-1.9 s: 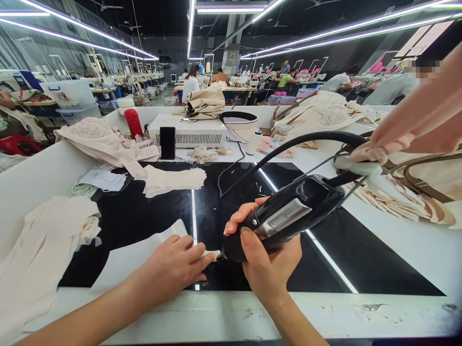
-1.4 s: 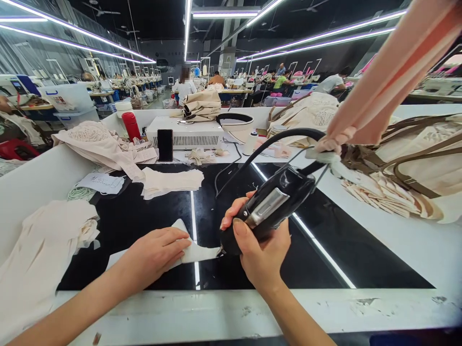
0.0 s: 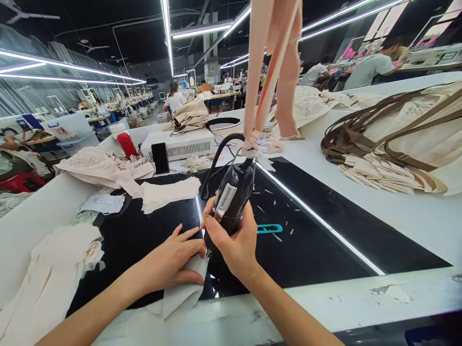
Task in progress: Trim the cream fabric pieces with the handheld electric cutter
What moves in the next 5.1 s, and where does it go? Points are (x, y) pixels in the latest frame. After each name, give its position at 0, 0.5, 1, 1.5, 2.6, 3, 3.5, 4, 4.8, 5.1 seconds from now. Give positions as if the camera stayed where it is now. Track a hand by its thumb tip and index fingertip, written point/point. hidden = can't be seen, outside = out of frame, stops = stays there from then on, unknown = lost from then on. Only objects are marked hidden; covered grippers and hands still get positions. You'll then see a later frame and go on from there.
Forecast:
black handheld electric cutter: (230, 204) (220, 208) (233, 204) (235, 211) (236, 212) (233, 212) (234, 212) (234, 212) (233, 211) (234, 216)
cream fabric piece: (184, 286) (182, 288) (182, 288) (180, 290) stops
left hand: (202, 283)/(206, 260) (201, 283)/(210, 254) (201, 282)/(204, 262) (199, 283)/(208, 260) (198, 285)/(206, 258) (199, 286)/(206, 257) (197, 283)/(203, 256) (197, 282)/(205, 268) (199, 284)/(203, 268) (199, 284)/(209, 262)
right hand: (202, 215)/(216, 206) (194, 219)/(208, 210) (205, 215)/(216, 206) (206, 224)/(218, 212) (205, 226)/(218, 211) (203, 227)/(213, 214) (202, 227)/(215, 214) (202, 225)/(215, 211) (205, 220)/(217, 209) (202, 228)/(215, 212)

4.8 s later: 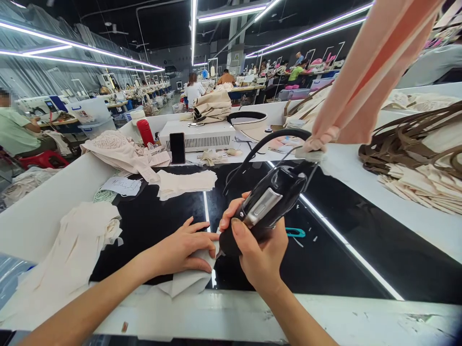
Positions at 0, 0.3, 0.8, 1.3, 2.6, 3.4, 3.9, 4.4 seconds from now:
black handheld electric cutter: (263, 209) (264, 214) (277, 208) (285, 205) (245, 181) (231, 183) (239, 189) (253, 193)
left hand: (210, 274)/(215, 260) (210, 274)/(221, 255) (207, 262)/(205, 252) (196, 268)/(205, 272) (196, 250)/(205, 246) (196, 250)/(205, 247) (195, 251)/(204, 249) (203, 252)/(210, 251)
right hand: (230, 214)/(243, 204) (227, 222)/(242, 207) (236, 214)/(251, 202) (246, 211)/(258, 194) (214, 191)/(228, 178) (207, 191)/(218, 180) (210, 196)/(223, 183) (221, 198)/(236, 184)

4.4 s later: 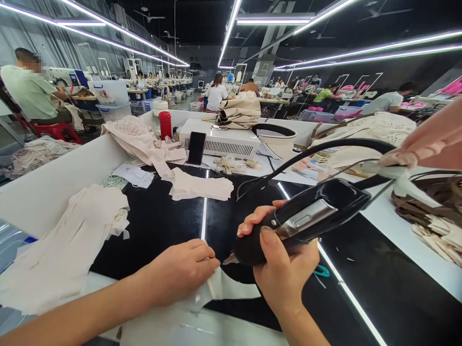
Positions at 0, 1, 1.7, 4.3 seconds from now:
black handheld electric cutter: (300, 223) (294, 227) (328, 250) (341, 192)
cream fabric piece: (189, 298) (188, 293) (185, 279) (205, 225)
left hand: (210, 266)/(217, 266) (206, 273)/(214, 275) (220, 288)/(226, 291) (204, 177)/(205, 179)
right hand: (257, 220)/(275, 206) (255, 227)/(276, 219) (277, 250)/(308, 242) unknown

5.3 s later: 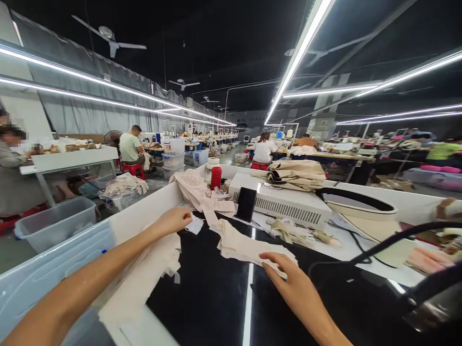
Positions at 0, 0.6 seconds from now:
left hand: (194, 222)/(191, 220) (166, 230)/(162, 227)
right hand: (264, 260)/(257, 256) (242, 288)/(236, 290)

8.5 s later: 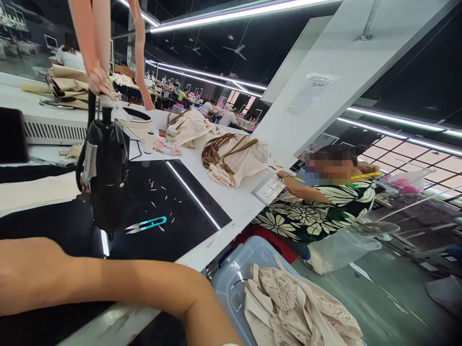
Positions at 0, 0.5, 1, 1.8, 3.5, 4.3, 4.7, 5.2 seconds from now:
black handheld electric cutter: (107, 173) (107, 173) (107, 173) (107, 173) (158, 165) (137, 209) (137, 206) (136, 205)
cream fabric piece: hidden (3, 273) outside outside outside outside stops

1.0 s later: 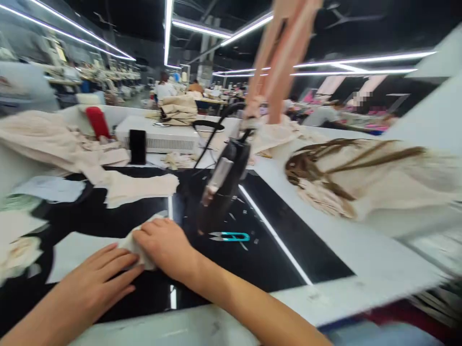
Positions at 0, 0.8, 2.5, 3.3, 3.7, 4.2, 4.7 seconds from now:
black handheld electric cutter: (224, 185) (224, 185) (249, 179) (244, 226) (243, 221) stops
cream fabric piece: (105, 252) (123, 253) (125, 252) (129, 249) stops
left hand: (132, 281)/(148, 272) (96, 256)/(109, 247) (145, 280)/(155, 273) (163, 276)/(162, 281) (164, 276)/(164, 281) (160, 269)/(166, 269) (157, 268)/(163, 276)
right hand: (138, 243)/(136, 240) (172, 249)/(147, 254) (197, 204)/(250, 157) (168, 240)/(195, 192) (168, 239)/(195, 192) (167, 239)/(192, 193) (167, 238)/(191, 195)

